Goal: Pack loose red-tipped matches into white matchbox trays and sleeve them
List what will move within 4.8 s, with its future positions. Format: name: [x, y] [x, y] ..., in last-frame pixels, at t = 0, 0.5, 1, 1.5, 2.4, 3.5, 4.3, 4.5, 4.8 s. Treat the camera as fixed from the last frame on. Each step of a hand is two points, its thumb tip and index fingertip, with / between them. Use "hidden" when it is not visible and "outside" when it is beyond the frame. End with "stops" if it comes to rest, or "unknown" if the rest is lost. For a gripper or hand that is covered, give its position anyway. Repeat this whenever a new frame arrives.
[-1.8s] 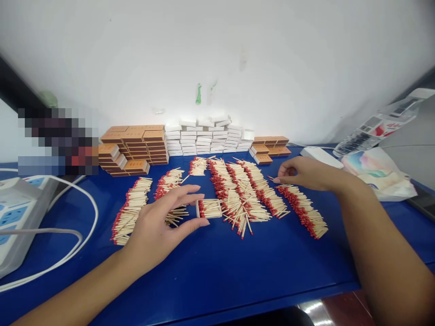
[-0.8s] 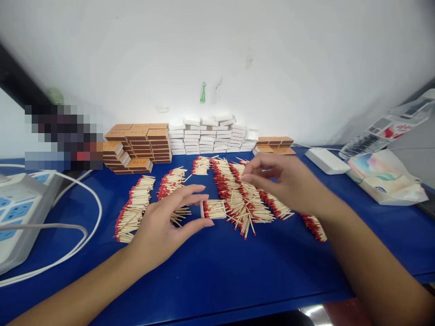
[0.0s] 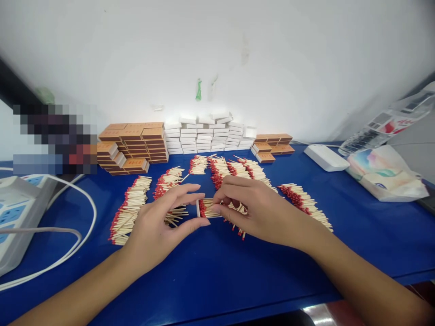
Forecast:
right hand: [215, 208]/[214, 211] [212, 208]/[213, 211] [210, 212]/[214, 212] [211, 209]/[217, 210] [211, 209]/[212, 213] [215, 207]/[214, 207] [219, 201]/[219, 199] stops

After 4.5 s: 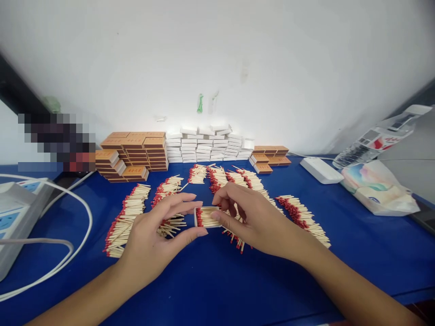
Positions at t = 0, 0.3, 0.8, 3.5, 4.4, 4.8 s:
white matchbox tray full of matches: [207, 217] [208, 217] [208, 217] [203, 211] [201, 209] [199, 203]
orange matchbox sleeve: [105, 156] [105, 156] [105, 156] [294, 172] [311, 178] [283, 161]
orange matchbox sleeve: hidden hidden hidden [289, 180] [308, 186] [308, 186]
left hand: [204, 230]/[192, 199] [204, 231]/[193, 199] [203, 229]/[193, 199] [200, 221]/[188, 195] [198, 218]/[185, 192] [196, 216]/[183, 190]
right hand: [217, 214]/[219, 211] [214, 214]/[217, 212] [218, 205]/[222, 207] [292, 170]/[294, 160] [305, 187]/[312, 184] [278, 169]/[283, 164]

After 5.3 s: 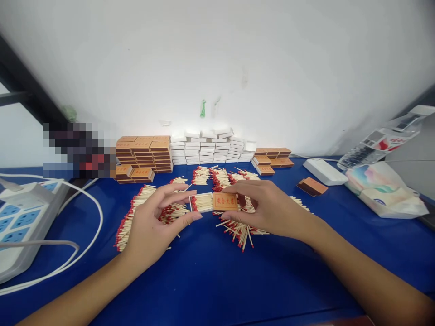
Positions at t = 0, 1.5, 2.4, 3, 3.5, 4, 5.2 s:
white matchbox tray: [250, 147] [250, 147] [250, 147] [248, 145] [257, 134] [206, 221] [205, 220]
orange matchbox sleeve: [225, 202] [260, 168] [277, 167] stops
left hand: [201, 214]/[187, 189] [204, 223]/[197, 196] [197, 218]/[200, 198] [194, 218]/[199, 200] [194, 220]/[200, 202] [208, 237]/[209, 215] [203, 230]/[206, 210]
right hand: [224, 216]/[223, 194] [257, 179]/[255, 167] [277, 173]/[282, 166] [244, 151]/[246, 153] [257, 142]/[262, 144] [217, 237]/[212, 241] [258, 173]/[256, 177]

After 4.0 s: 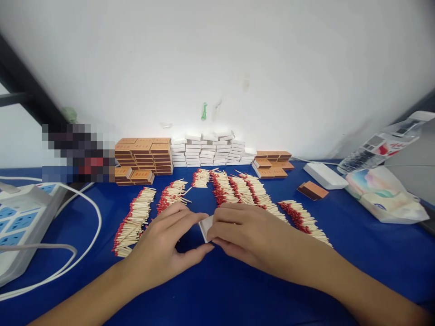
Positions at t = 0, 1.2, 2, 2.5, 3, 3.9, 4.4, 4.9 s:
white matchbox tray: [208, 228] [206, 229] [206, 229] [202, 224] [198, 217] [196, 217] [192, 215] [197, 223]
red-tipped match: hidden [245, 176] [245, 176] [246, 172] [207, 216] [204, 222] [202, 220] [206, 228]
left hand: [208, 243]/[210, 221] [203, 236]/[207, 216] [203, 234]/[207, 215] [201, 230]/[205, 212] [200, 223]/[201, 207] [200, 225]/[202, 207] [201, 226]/[201, 205] [201, 232]/[205, 209]
right hand: [218, 244]/[213, 248] [258, 177]/[257, 181] [258, 177]/[257, 181] [253, 172]/[254, 177] [219, 210]/[219, 218] [221, 218]/[220, 222] [217, 219]/[210, 221] [238, 171]/[241, 176]

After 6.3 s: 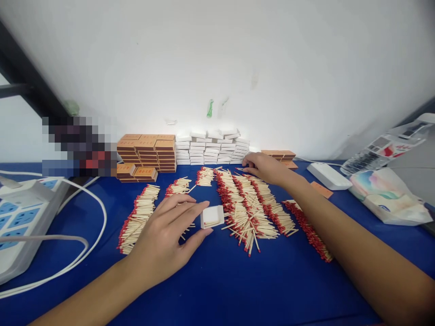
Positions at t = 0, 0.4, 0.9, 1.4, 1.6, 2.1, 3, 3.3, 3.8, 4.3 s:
white matchbox tray: [212, 216] [211, 213] [205, 206] [207, 207] [208, 208] [208, 208] [209, 210] [209, 209] [210, 210] [206, 207]
red-tipped match: [242, 169] [243, 169] [208, 199] hidden hidden hidden hidden hidden hidden hidden
red-tipped match: hidden hidden hidden hidden hidden hidden hidden [250, 172] [249, 171] [219, 185]
left hand: [208, 225]/[212, 204] [206, 225]/[211, 203] [203, 216]/[203, 197] [204, 218]/[204, 199] [204, 219]/[205, 200] [204, 219]/[204, 200] [205, 220]/[206, 200] [205, 221]/[207, 202] [206, 220]/[208, 201] [203, 217]/[206, 199]
right hand: [245, 168]/[245, 169] [245, 169]/[249, 173] [216, 194]/[217, 203] [238, 165]/[242, 171] [247, 165]/[250, 169] [253, 174]/[253, 177] [254, 169]/[255, 173] [253, 169]/[254, 172] [252, 169]/[254, 173] [227, 183]/[228, 188]

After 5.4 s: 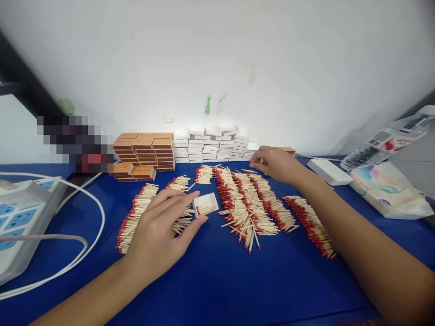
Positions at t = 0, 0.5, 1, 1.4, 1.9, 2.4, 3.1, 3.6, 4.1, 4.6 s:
red-tipped match: [249, 171] [251, 172] [253, 171] [258, 160] [241, 167] [207, 206] hidden hidden hidden hidden
right hand: [253, 164]/[253, 167] [253, 170]/[256, 173] [256, 169]/[259, 173] [263, 171]/[261, 175] [246, 166]/[250, 171] [217, 202]/[216, 208] [237, 170]/[244, 175] [245, 160]/[254, 169] [246, 171]/[250, 176] [238, 168]/[246, 174]

